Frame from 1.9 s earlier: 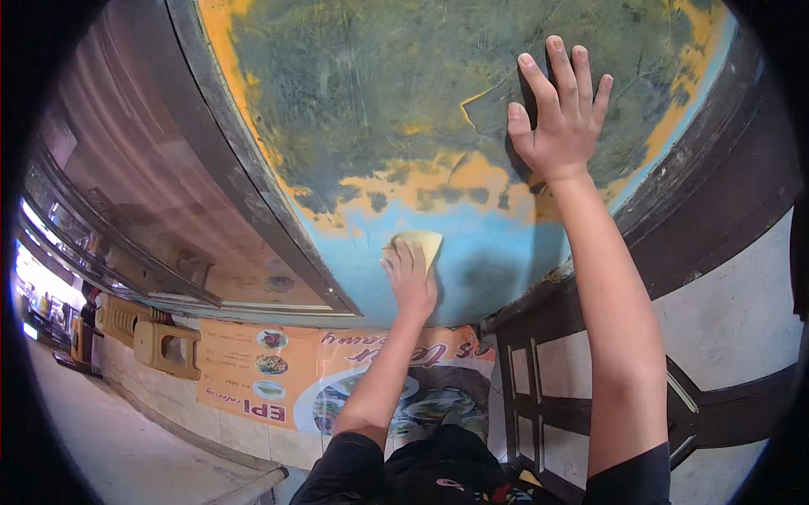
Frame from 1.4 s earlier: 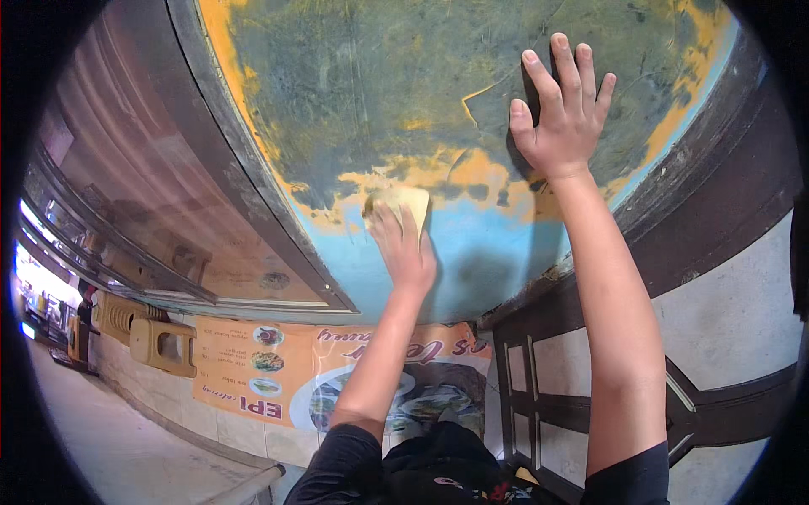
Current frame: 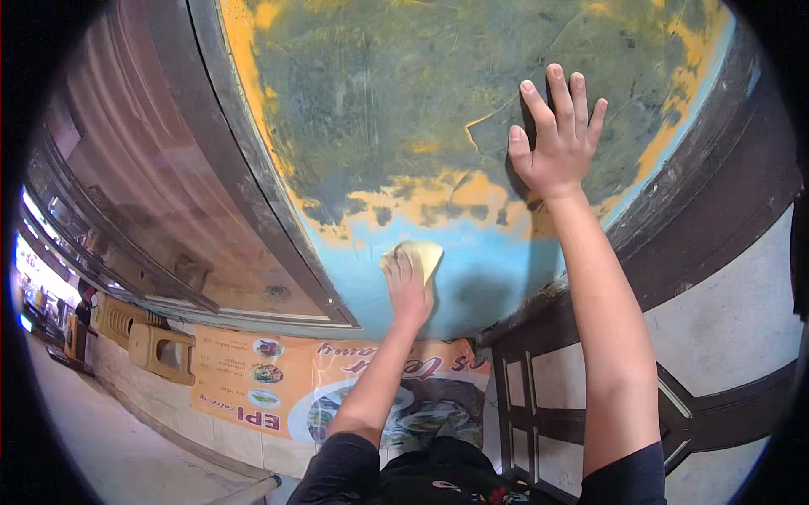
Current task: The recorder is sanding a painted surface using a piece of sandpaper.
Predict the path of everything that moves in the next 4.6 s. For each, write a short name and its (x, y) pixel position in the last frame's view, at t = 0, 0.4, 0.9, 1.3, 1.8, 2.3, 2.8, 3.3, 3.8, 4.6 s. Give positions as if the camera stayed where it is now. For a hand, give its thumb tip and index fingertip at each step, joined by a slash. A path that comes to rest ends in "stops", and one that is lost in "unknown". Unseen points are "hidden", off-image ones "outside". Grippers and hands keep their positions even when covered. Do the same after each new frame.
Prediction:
folded pale yellow sandpaper: (416, 259) (424, 265) (412, 267) (397, 261) (384, 250) (376, 229) (378, 224) (400, 251) (414, 264) (416, 252)
left hand: (424, 275)/(408, 247) (437, 281)/(418, 251) (429, 285)/(410, 257) (411, 274)/(388, 247) (404, 262)/(377, 239) (402, 249)/(371, 225) (402, 246)/(372, 220) (416, 270)/(395, 244) (420, 286)/(408, 254) (418, 271)/(408, 239)

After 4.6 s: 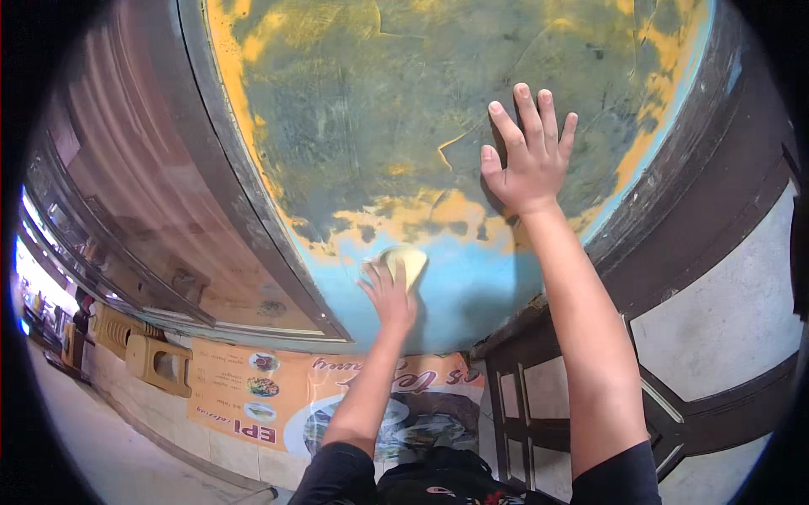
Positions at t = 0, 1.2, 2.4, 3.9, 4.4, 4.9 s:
folded pale yellow sandpaper: (403, 266) (388, 261) (385, 272) (373, 252) (387, 256) (376, 247)
left hand: (405, 285)/(395, 254) (392, 281)/(385, 249) (383, 294)/(377, 261) (376, 273)/(371, 242) (380, 275)/(378, 240) (377, 275)/(371, 238)

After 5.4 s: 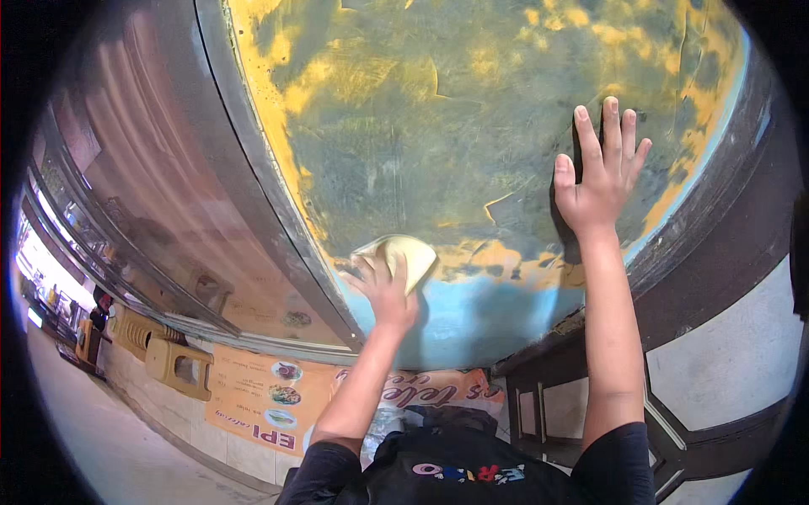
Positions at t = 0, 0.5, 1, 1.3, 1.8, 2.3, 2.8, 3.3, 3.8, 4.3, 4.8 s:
folded pale yellow sandpaper: (399, 259) (393, 243) (390, 257) (393, 253) (372, 239) (378, 259) (407, 292) (402, 303) (398, 308) (402, 303) (394, 296)
left hand: (408, 286)/(401, 253) (407, 275)/(396, 241) (400, 282)/(390, 253) (404, 279)/(392, 249) (397, 266)/(379, 237) (397, 284)/(381, 253) (413, 308)/(403, 281) (409, 316)/(392, 288) (409, 321)/(393, 296) (412, 320)/(394, 293) (407, 308)/(389, 284)
right hand: (562, 151)/(573, 108) (564, 152)/(572, 110) (578, 154)/(580, 114) stops

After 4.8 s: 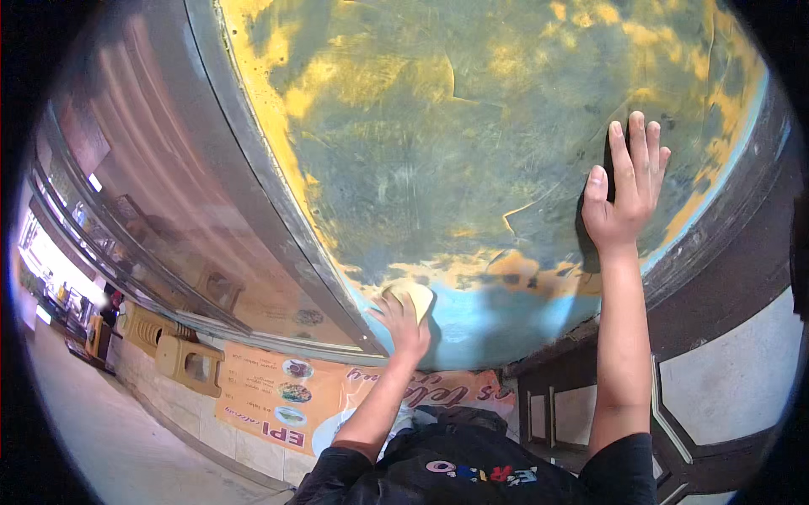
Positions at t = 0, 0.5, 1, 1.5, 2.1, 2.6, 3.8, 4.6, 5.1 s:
folded pale yellow sandpaper: (407, 299) (404, 293) (389, 277) (385, 278) (413, 306) (412, 302) (408, 307) (294, 53) (589, 5)
left hand: (420, 312)/(402, 287) (416, 310)/(398, 284) (410, 300)/(388, 271) (407, 298)/(386, 273) (420, 321)/(405, 295) (420, 318)/(406, 293) (416, 322)/(401, 292) (336, 101)/(296, 43) (541, 25)/(583, 24)

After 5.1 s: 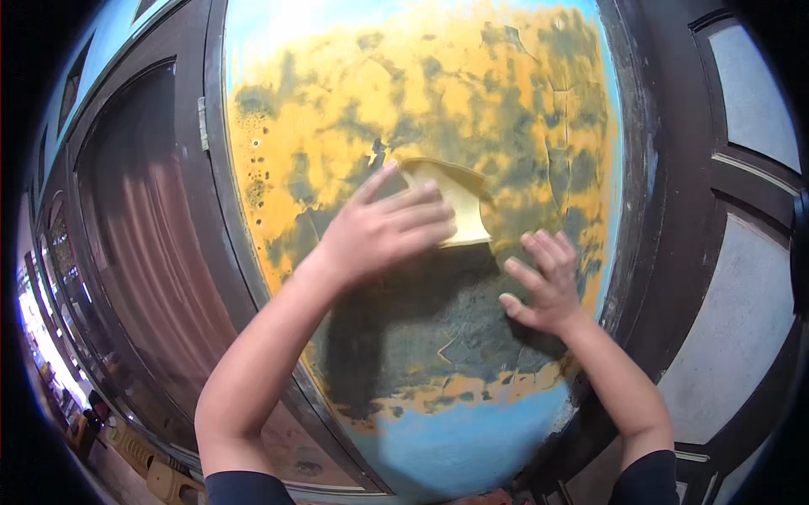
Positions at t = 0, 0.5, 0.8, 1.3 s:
folded pale yellow sandpaper: (447, 205) (439, 245) (492, 59) (480, 11)
left hand: (422, 232)/(446, 220) (417, 262)/(410, 249) (315, 159)/(306, 121) (312, 134)/(304, 91)
right hand: (505, 298)/(505, 265) (467, 279)/(462, 262) (513, 100)/(498, 70) (461, 42)/(447, 11)

